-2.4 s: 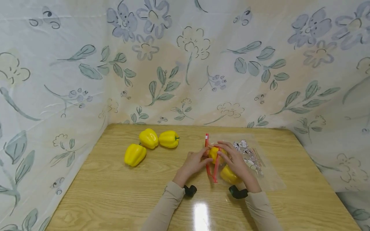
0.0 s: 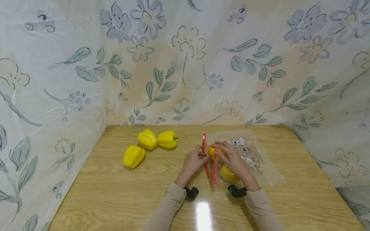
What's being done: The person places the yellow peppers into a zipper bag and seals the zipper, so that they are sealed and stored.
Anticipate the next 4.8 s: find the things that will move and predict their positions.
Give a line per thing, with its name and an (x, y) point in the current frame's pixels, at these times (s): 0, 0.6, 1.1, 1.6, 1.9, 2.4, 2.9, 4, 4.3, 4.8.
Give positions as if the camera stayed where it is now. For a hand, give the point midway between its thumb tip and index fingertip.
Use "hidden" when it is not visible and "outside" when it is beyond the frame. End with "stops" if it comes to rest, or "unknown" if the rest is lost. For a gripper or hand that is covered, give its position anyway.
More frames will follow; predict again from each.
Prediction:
yellow bell pepper: (134, 157) (134, 157) (134, 157) (134, 157) (134, 157) (134, 157) (134, 157) (136, 158) (139, 156) (145, 154)
left hand: (209, 152) (205, 152) (193, 153) (183, 157) (176, 158) (160, 157) (146, 153) (138, 153) (141, 152) (147, 150)

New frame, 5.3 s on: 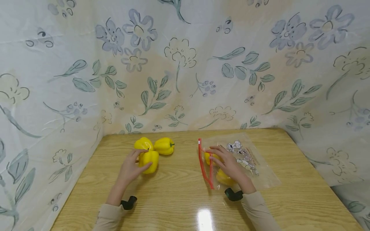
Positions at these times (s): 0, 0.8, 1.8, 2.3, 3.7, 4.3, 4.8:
yellow bell pepper: (149, 162) (161, 162) (176, 161) (182, 162) (199, 164) (204, 167) (207, 170)
left hand: (150, 158) (160, 159) (174, 159) (181, 157) (196, 161) (200, 166) (202, 168)

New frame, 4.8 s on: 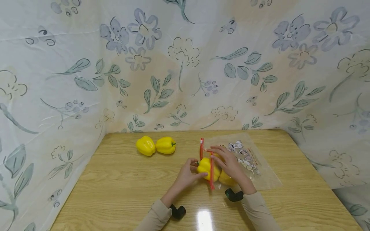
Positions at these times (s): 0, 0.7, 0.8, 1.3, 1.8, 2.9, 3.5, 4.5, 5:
yellow bell pepper: (209, 169) (213, 171) (213, 171) (216, 172) (219, 174) (224, 176) stops
left hand: (203, 167) (204, 170) (204, 171) (207, 171) (209, 172) (215, 179) (213, 173) (212, 163) (210, 163)

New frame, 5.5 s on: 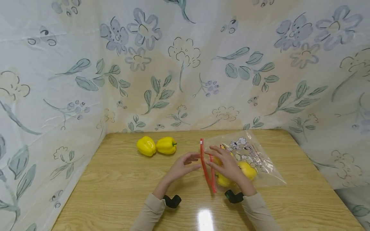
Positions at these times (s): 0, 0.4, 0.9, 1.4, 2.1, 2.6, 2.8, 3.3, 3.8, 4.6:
yellow bell pepper: (166, 146) (166, 146) (166, 146) (166, 146) (166, 146) (168, 146) (169, 147) (174, 150) (181, 155) (194, 160)
left hand: (201, 160) (194, 159) (182, 155) (174, 150) (167, 144) (168, 144) (170, 145) (175, 149) (182, 154) (195, 158)

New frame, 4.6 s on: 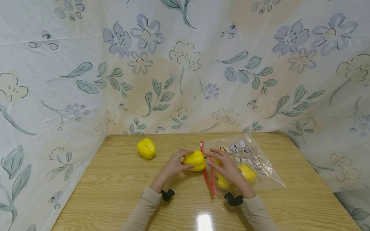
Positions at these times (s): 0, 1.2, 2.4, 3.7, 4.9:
yellow bell pepper: (195, 161) (204, 162) (209, 160) (214, 159) (218, 159)
left hand: (196, 160) (204, 160) (205, 158) (206, 159) (208, 157)

